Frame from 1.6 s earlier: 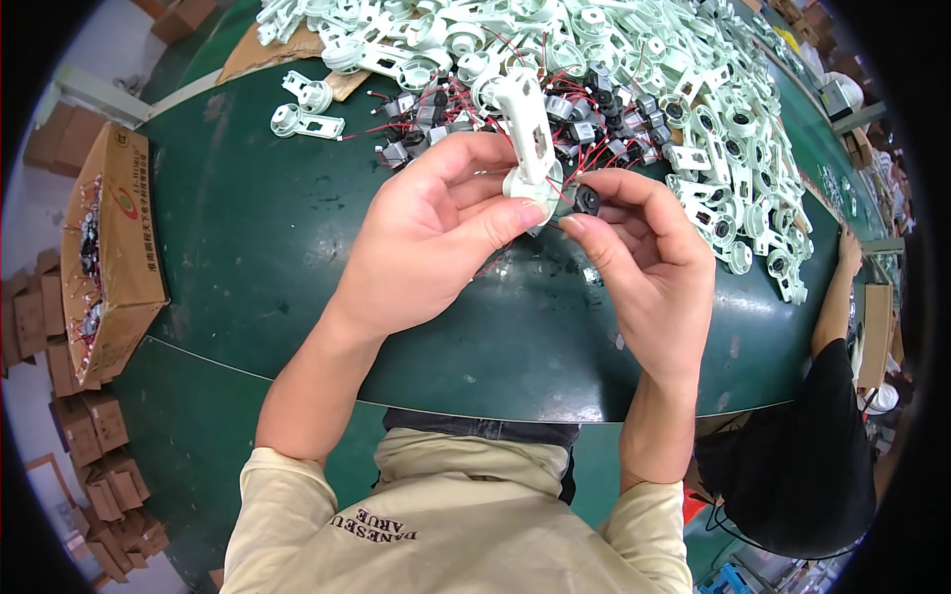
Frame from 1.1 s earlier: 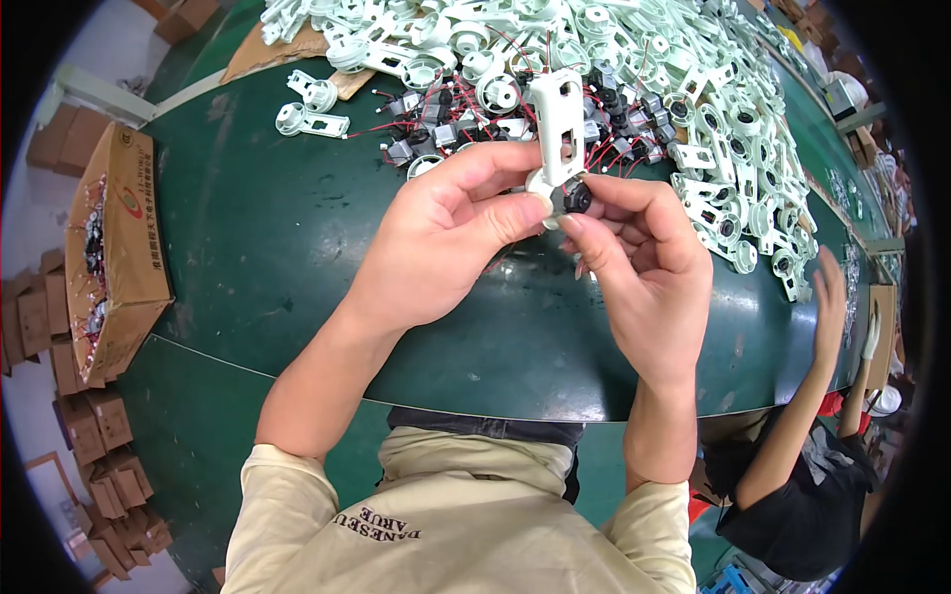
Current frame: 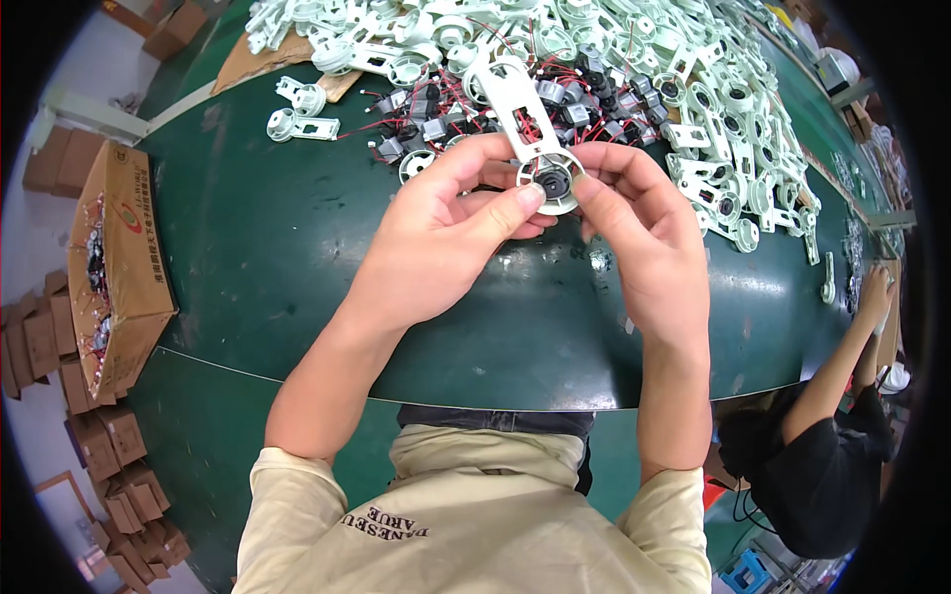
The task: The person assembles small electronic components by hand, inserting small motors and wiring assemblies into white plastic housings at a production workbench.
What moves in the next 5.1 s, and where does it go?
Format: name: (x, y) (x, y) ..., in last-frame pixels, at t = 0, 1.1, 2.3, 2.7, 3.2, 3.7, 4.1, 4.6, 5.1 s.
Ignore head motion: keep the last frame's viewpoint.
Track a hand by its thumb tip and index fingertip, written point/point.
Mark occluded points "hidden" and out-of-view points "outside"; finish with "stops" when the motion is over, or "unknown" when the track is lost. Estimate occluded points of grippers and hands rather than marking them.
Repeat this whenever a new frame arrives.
white plastic housing: (530, 137) (560, 142) hidden hidden hidden hidden hidden hidden hidden
white plastic housing: (302, 126) (302, 126) (302, 126) (323, 126) (341, 115) (320, 152) (392, 86) (518, 141) (523, 136)
small motor with red wires: hidden hidden hidden hidden (627, 192) (626, 215) (623, 240) (616, 240) (613, 242)
left hand: (538, 197)/(541, 155) (544, 207)/(539, 166) (272, 105)/(272, 98) (317, 150)/(296, 122) (337, 129)/(311, 102) (319, 174)/(295, 155) (350, 106)/(401, 69) (519, 185)/(528, 133) (522, 192)/(525, 134)
right hand: (586, 182)/(574, 156) (578, 186)/(568, 161) (636, 170)/(634, 159) (600, 210)/(606, 209) (641, 145)/(629, 147) (691, 128)/(677, 124) (623, 165)/(619, 148) (567, 203)/(586, 205) (562, 207)/(578, 211)

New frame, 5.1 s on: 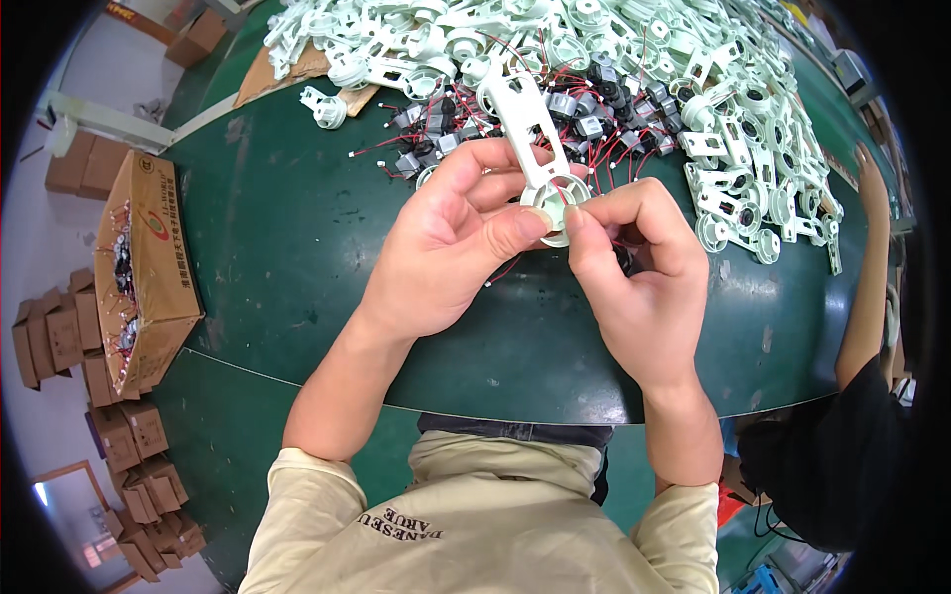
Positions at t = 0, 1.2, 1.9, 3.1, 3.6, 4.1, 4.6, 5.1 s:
white plastic housing: (535, 151) (531, 164) (527, 162) (568, 165) (567, 148) (514, 147) (543, 157) (546, 152)
small motor with red wires: (624, 258) hidden (635, 247) (586, 206) (574, 202) (531, 195) (549, 204) (554, 200)
left hand: (531, 210)/(536, 149) (546, 222)/(546, 161) (542, 211)/(531, 159) (562, 241)/(551, 172) (544, 214)/(547, 165) (540, 210)/(540, 150) (551, 210)/(553, 162) (551, 208)/(552, 167)

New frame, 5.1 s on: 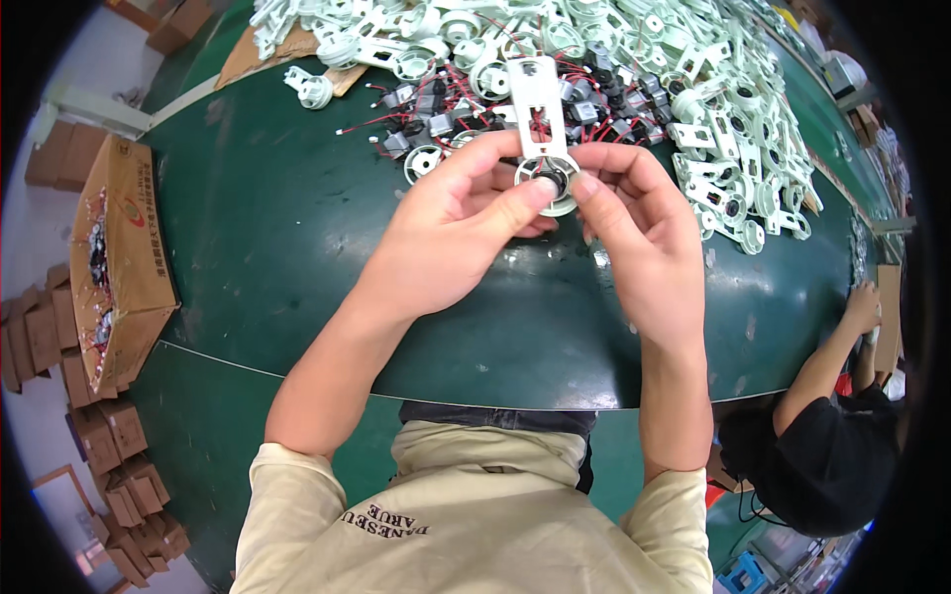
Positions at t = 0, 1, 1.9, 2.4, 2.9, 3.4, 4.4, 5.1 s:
white plastic housing: (541, 134) (574, 137) (707, 121) hidden hidden hidden hidden hidden
small motor with red wires: (550, 181) (567, 185) (698, 144) hidden hidden hidden hidden hidden
white plastic housing: (308, 86) (308, 86) (308, 86) (306, 102) (288, 64) (479, 99) (525, 134) (539, 151)
small motor with red wires: hidden hidden (652, 232) (631, 223) (635, 214) (660, 191) (621, 221) (627, 238)
left hand: (547, 188)/(547, 149) (557, 206)/(551, 154) (464, 112)/(446, 75) (326, 113)/(298, 104) (281, 82)/(289, 79) (438, 128)/(492, 105) (526, 194)/(523, 124) (535, 194)/(543, 144)
right hand: (582, 183)/(576, 158) (588, 179)/(575, 156) (706, 161)/(714, 142) (613, 225)/(621, 218) (631, 155)/(621, 168) (678, 134)/(659, 141) (568, 189)/(584, 193) (571, 190)/(584, 186)

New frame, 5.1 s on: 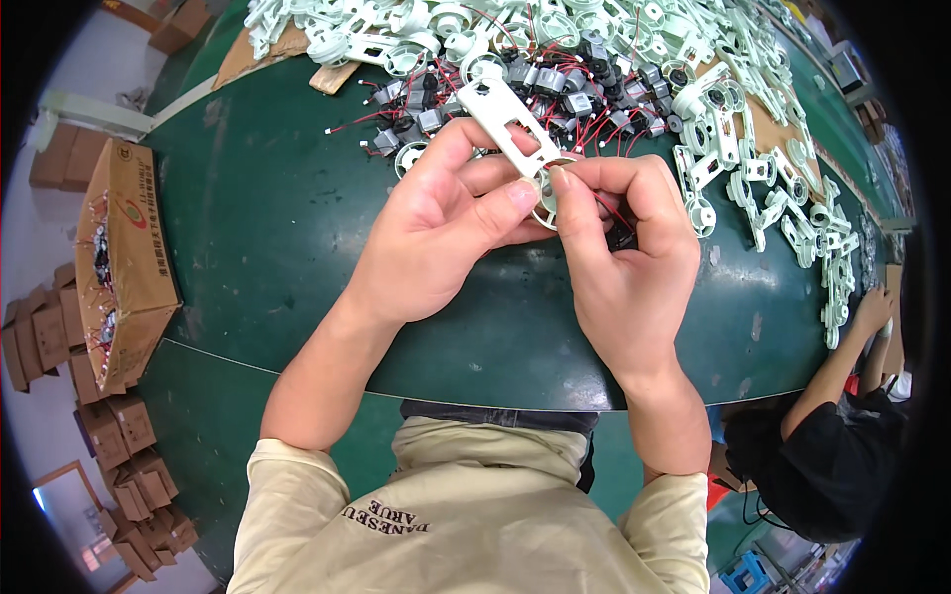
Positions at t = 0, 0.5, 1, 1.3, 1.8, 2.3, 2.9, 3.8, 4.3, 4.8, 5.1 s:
white plastic housing: (520, 146) (447, 112) (431, 108) (478, 115) (525, 125) (490, 141) (476, 137) (541, 137) (536, 130) (531, 152) (731, 129)
small motor with red wires: (621, 235) (579, 200) (574, 185) (570, 173) (557, 179) (520, 185) (514, 184) (555, 183) (545, 178) (540, 202) hidden
left hand: (522, 190)/(531, 137) (463, 135)/(462, 102) (455, 127)/(453, 99) (493, 154)/(479, 95) (527, 193)/(535, 150) (526, 210)/(535, 140) (520, 204)/(523, 141) (539, 207)/(531, 157) (532, 197)/(530, 146) (556, 234)/(511, 188) (490, 176)/(489, 125)
right hand: (561, 185)/(575, 180) (555, 221)/(551, 167) (561, 199)/(575, 159) (569, 198)/(581, 158) (557, 202)/(574, 167) (560, 193)/(562, 159) (551, 202)/(553, 180) (562, 179)/(575, 155) (556, 189)/(558, 147) (544, 199)/(550, 171) (716, 132)/(733, 120)

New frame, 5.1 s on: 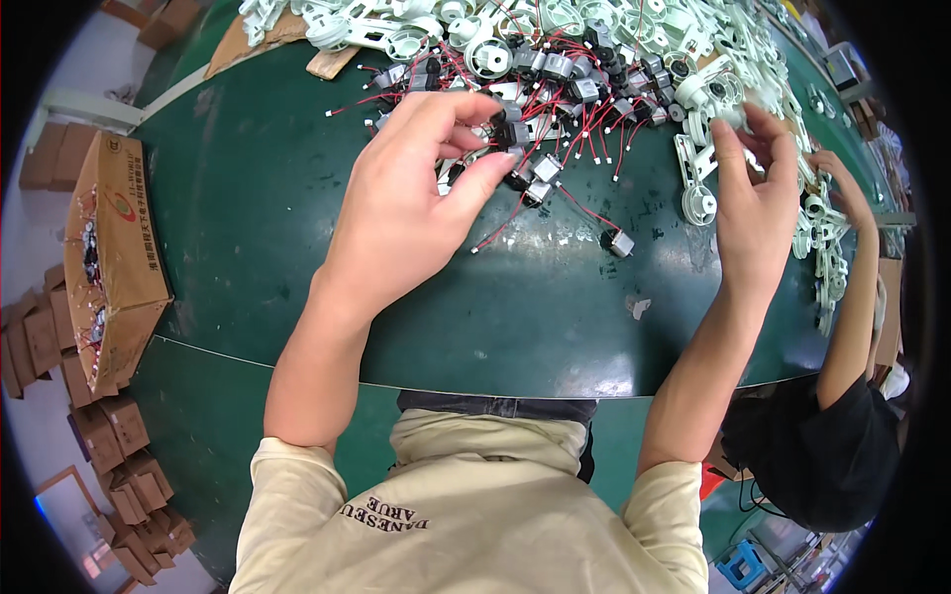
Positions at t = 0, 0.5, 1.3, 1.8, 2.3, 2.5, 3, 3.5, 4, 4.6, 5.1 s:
white plastic housing: hidden hidden (504, 76) (528, 108) (559, 114) (548, 116) (549, 112) (520, 109) (476, 85) (566, 116) (543, 107)
small motor with red wires: (617, 242) (624, 208) (607, 210) (629, 206) (648, 203) (643, 207) (648, 204) (624, 200) (594, 155) (580, 162) (559, 161)
left hand: (497, 161)/(497, 109) (304, 43)/(303, 32) (510, 127)/(484, 41) (524, 148)/(520, 91) (551, 166)/(556, 117) (553, 178)/(550, 116) (561, 188)/(553, 114) (518, 144)/(517, 108) (468, 102)/(476, 75) (547, 165)/(540, 123) (548, 174)/(551, 127)
right hand: (719, 122)/(735, 111) (618, 161)/(608, 169) (599, 155)/(581, 135) (588, 155)/(581, 130) (591, 154)/(613, 165) (587, 160)/(606, 167) (592, 161)/(605, 168) (569, 181)/(584, 163) (590, 179)/(596, 144) (570, 181)/(589, 149) (557, 189)/(575, 163)

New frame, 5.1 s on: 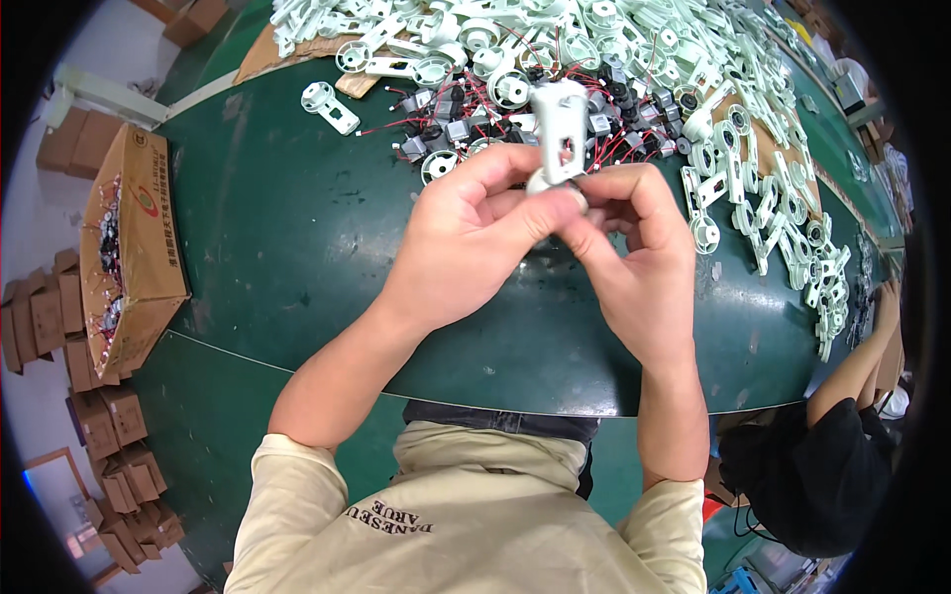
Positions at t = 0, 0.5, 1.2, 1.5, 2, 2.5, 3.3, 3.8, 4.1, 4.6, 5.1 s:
white plastic housing: (560, 141) (532, 150) (575, 154) (579, 152) (579, 148) (654, 140) hidden hidden hidden hidden hidden
small motor with red wires: (572, 193) (550, 195) (575, 201) (579, 200) (575, 192) (650, 182) hidden hidden hidden hidden hidden
white plastic housing: (330, 107) (330, 107) (330, 107) (330, 107) (330, 107) (330, 107) (325, 62) (513, 124) (535, 145) (539, 155) (544, 165)
small motor with red wires: (553, 220) (553, 220) (553, 220) (553, 220) (553, 220) (553, 220) (553, 220) (567, 239) (592, 286) (591, 306) (588, 305)
left hand: (562, 205)/(566, 160) (555, 195)/(556, 147) (565, 218)/(571, 173) (569, 218)/(568, 172) (561, 201)/(557, 171) (580, 200)/(567, 149) (308, 81)/(331, 76) (504, 146)/(538, 126) (532, 170)/(552, 142) (547, 187)/(546, 151) (554, 200)/(557, 165)
right hand: (569, 218)/(586, 194) (578, 212)/(582, 183) (588, 194)/(596, 173) (587, 192)/(593, 177) (584, 200)/(584, 164) (653, 183)/(654, 161) (582, 188)/(596, 185) (615, 180)/(622, 128) (594, 184)/(588, 172) (581, 193)/(592, 193) (577, 198)/(588, 199)

